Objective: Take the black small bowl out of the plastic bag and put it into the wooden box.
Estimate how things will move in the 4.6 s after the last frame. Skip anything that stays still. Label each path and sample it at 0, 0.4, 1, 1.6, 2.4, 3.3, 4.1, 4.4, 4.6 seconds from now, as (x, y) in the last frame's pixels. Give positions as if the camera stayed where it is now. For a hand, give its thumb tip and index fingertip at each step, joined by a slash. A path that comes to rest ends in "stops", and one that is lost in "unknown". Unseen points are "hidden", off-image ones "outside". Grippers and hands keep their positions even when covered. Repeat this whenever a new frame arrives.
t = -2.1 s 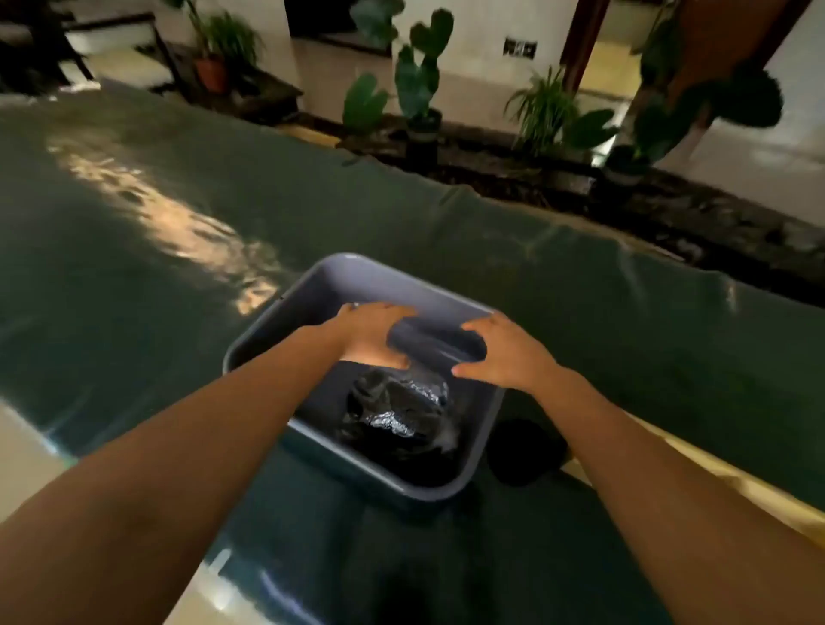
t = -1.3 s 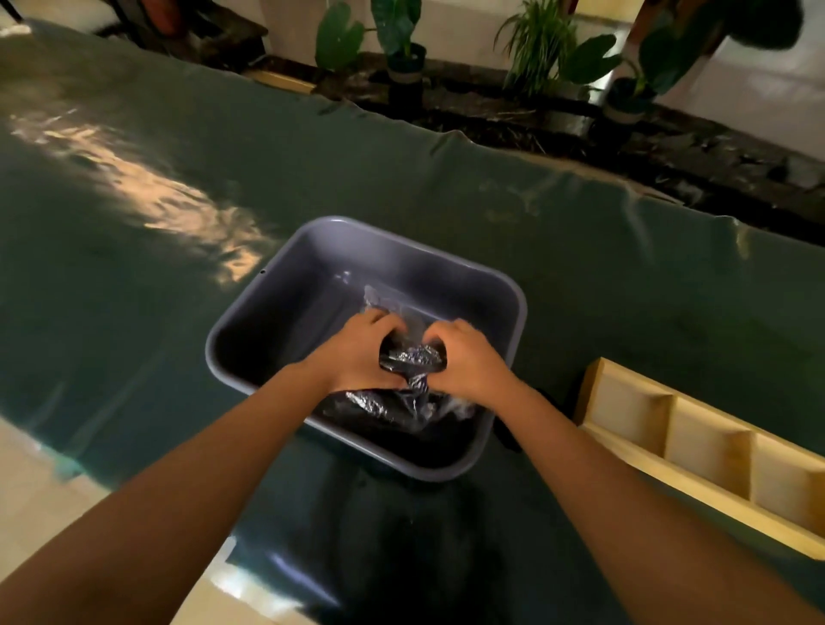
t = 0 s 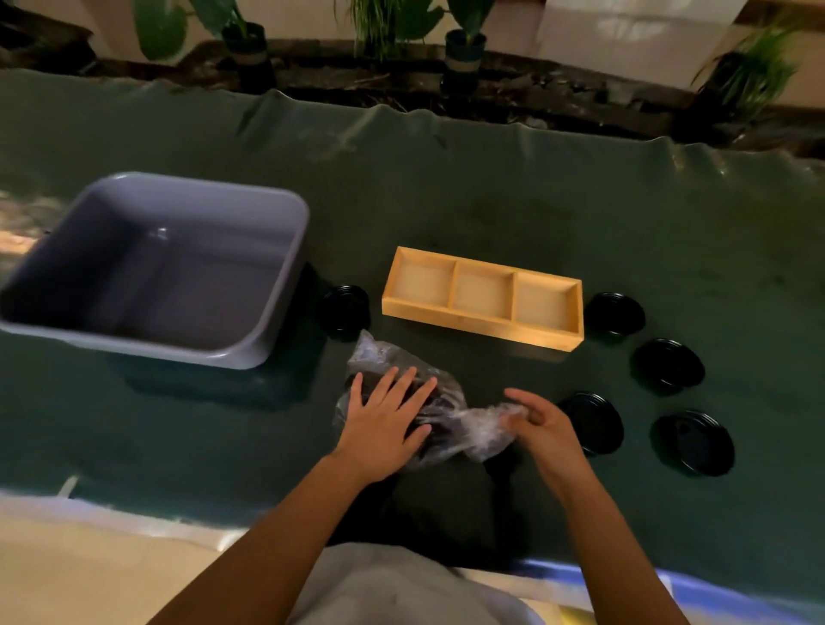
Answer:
clear plastic bag: (425, 410) (457, 418) (454, 424) (452, 426) (451, 425) (445, 430) stops
stack of small black bowls: hidden hidden hidden hidden (447, 417) (584, 399) (418, 246) (419, 265) (419, 270)
left hand: (428, 422)/(431, 375) (433, 407)/(432, 359) (412, 425)/(406, 372) (399, 421)/(404, 376) (401, 412)/(392, 376) (497, 372)/(460, 312) (400, 249)/(404, 251) (404, 258)/(403, 263) (406, 260)/(400, 268)
right hand: (500, 425)/(499, 394) (557, 461)/(552, 470) (563, 433)/(574, 408) (487, 421)/(483, 410) (450, 408)/(460, 396) (584, 414)/(609, 355) (432, 234)/(436, 231) (433, 253)/(437, 256) (437, 259)/(439, 262)

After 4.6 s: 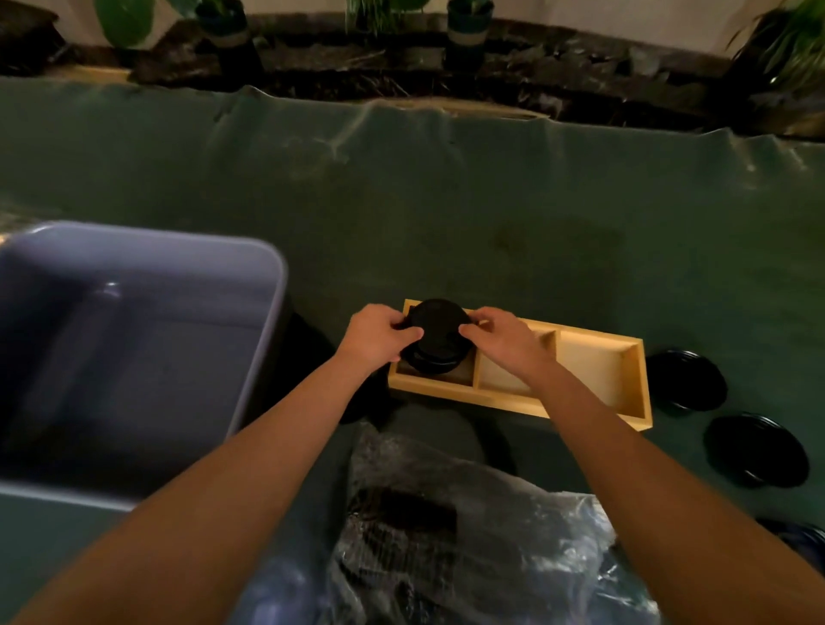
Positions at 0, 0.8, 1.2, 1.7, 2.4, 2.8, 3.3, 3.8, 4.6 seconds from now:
clear plastic bag: (470, 539) (470, 539) (496, 555) (491, 543) (495, 570) (503, 562) (512, 572) (512, 572) (488, 570)
stack of small black bowls: hidden hidden (428, 554) (420, 573) (483, 573) (632, 585) (578, 379) (518, 362) (517, 359)
left hand: (418, 326)/(410, 333) (410, 343)/(395, 324) (374, 498)/(382, 454) (376, 543)/(381, 494) (393, 614)/(414, 531) (405, 580)/(417, 514) (405, 578)/(416, 509) (403, 584)/(415, 511) (328, 516)/(308, 471)
right hand: (459, 322)/(460, 319) (480, 311)/(490, 313) outside (410, 539)/(417, 549) (491, 579)/(510, 551) (645, 604)/(643, 548) (591, 382)/(589, 359) (529, 347)/(534, 338) outside

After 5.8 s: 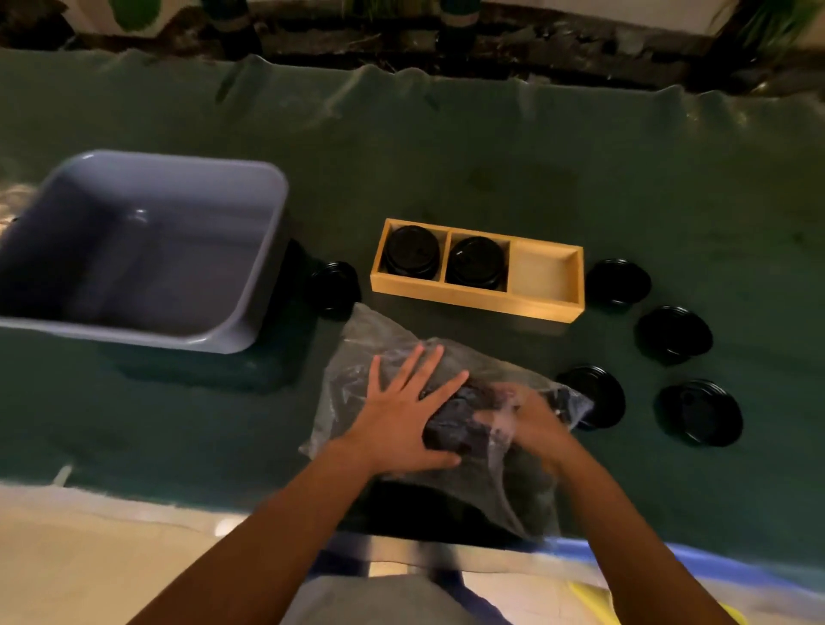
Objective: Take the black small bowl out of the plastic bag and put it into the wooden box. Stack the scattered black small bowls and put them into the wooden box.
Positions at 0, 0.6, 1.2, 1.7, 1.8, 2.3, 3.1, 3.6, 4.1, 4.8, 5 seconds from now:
clear plastic bag: (445, 419) (468, 419) stops
stack of small black bowls: (460, 419) (584, 399) (556, 262) (544, 266) stops
small black bowl: (590, 396) (590, 396) (590, 396) (590, 396) (590, 396) (590, 396) (589, 395) (607, 351) (650, 333) hidden hidden
small black bowl: (704, 412) (704, 412) (704, 412) (704, 412) (704, 412) (704, 412) (711, 409) (719, 375) (665, 325) (632, 328) (619, 329)
small black bowl: (674, 334) (674, 334) (674, 334) (674, 334) (674, 334) (674, 334) (674, 334) (674, 334) (669, 334) (664, 334) (677, 310)
left hand: (458, 456)/(465, 369) (456, 420)/(447, 360) (543, 257)/(534, 259) (531, 259)/(530, 268) (529, 262)/(528, 272) (526, 265)/(526, 277) (566, 372)/(556, 365) (572, 343)/(573, 346) (602, 307)/(611, 321) (585, 329)/(593, 309) (577, 327)/(580, 309)
right hand: (471, 416)/(473, 397) (608, 401)/(613, 381) (576, 246)/(575, 243) (564, 247)/(564, 251) (562, 248)/(562, 251) (556, 260)/(573, 257) (714, 389)/(713, 371) (731, 366)/(727, 363) (667, 308)/(678, 316) (698, 334)/(701, 333) (705, 313)/(701, 315)

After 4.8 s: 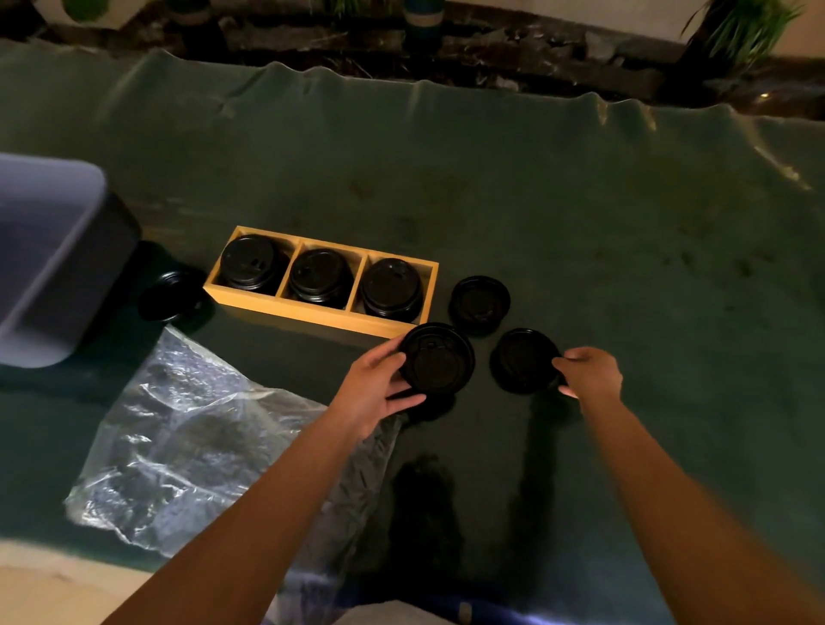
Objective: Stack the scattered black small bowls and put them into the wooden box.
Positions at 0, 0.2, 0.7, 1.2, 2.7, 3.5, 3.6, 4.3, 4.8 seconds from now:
small black bowl: (526, 360) (531, 335) (451, 356) (426, 353) hidden hidden hidden hidden hidden
small black bowl: (480, 304) (480, 304) (480, 304) (480, 304) (217, 334) (141, 348) (148, 334) hidden hidden
small black bowl: (171, 295) (171, 295) (171, 295) (171, 295) (171, 295) (152, 258) (138, 248) (158, 287) (139, 293)
left hand: (403, 355)/(412, 333) (397, 353)/(407, 332) (413, 336)/(428, 330) (399, 354)/(400, 329) (164, 335)/(162, 318) (85, 337)/(80, 325) (87, 322)/(85, 312) (124, 285)/(148, 277) (111, 303)/(120, 255)
right hand: (555, 362)/(564, 359) (556, 340)/(554, 342) (477, 332)/(479, 335) (521, 304)/(522, 312) (249, 278)/(259, 278) (177, 236)/(183, 241) (167, 226)/(159, 232) (194, 262)/(193, 256) (185, 306)/(189, 265)

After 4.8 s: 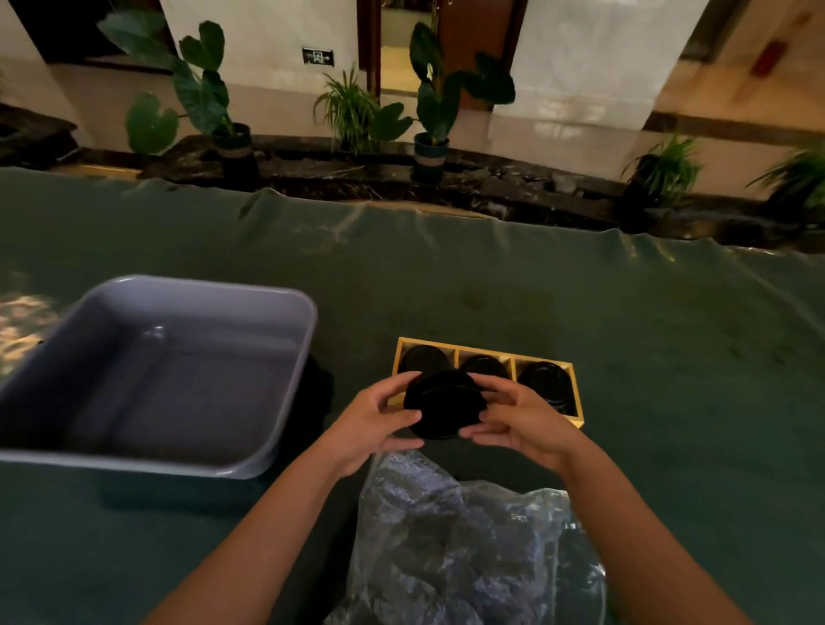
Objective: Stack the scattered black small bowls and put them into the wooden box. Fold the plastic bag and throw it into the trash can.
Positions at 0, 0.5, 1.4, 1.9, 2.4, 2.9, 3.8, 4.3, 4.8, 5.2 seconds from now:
clear plastic bag: (458, 548) (458, 548) (458, 548) (458, 548) (458, 548) (464, 538) (559, 305) (553, 326) (510, 274) (506, 289)
small black bowl: (445, 403) (467, 413) (491, 360) stops
left hand: (424, 414)/(427, 374) (445, 396)/(453, 376) (470, 358)/(464, 354) (471, 366)/(461, 358) (445, 361)/(448, 362) (389, 452)/(394, 461) (601, 114)/(596, 94) (423, 157)/(441, 140) (473, 238)/(461, 185) (424, 208)/(452, 219)
right hand: (474, 412)/(461, 378) (485, 411)/(485, 381) (510, 361)/(506, 345) (503, 361)/(497, 344) (541, 375)/(537, 380) (539, 507)/(537, 511) (603, 116)/(592, 129) (713, 96)/(693, 111) (804, 97)/(776, 103) (637, 262)/(625, 227)

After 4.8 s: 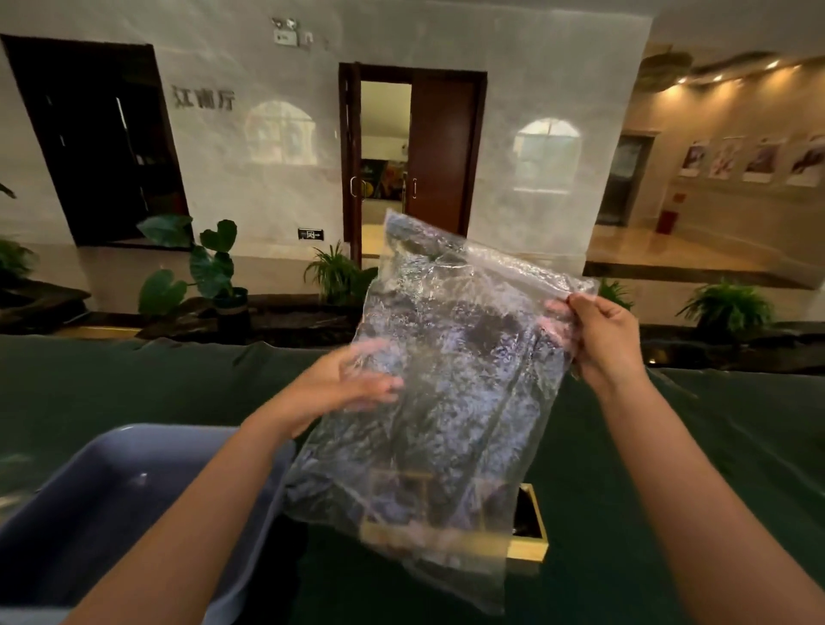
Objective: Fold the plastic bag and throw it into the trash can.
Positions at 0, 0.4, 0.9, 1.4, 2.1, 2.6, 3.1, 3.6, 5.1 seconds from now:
clear plastic bag: (438, 399) (442, 410) (409, 429) (405, 431) (415, 408) (389, 392) (392, 409) (406, 416) (371, 403)
left hand: (396, 376)/(394, 342) (370, 358)/(392, 364) (324, 339)/(359, 367) (376, 370)/(405, 315) (370, 376)/(321, 318) (365, 389)/(373, 356) (346, 385)/(350, 377) (404, 386)/(344, 304) (357, 425)/(361, 388)
right hand: (569, 291)/(556, 294) (514, 386)/(506, 363) (515, 372)/(505, 370) (419, 398)/(420, 338) (443, 384)/(443, 375) (442, 405)/(435, 362) (449, 390)/(449, 388) (415, 401)/(408, 400) (415, 410)/(411, 404)

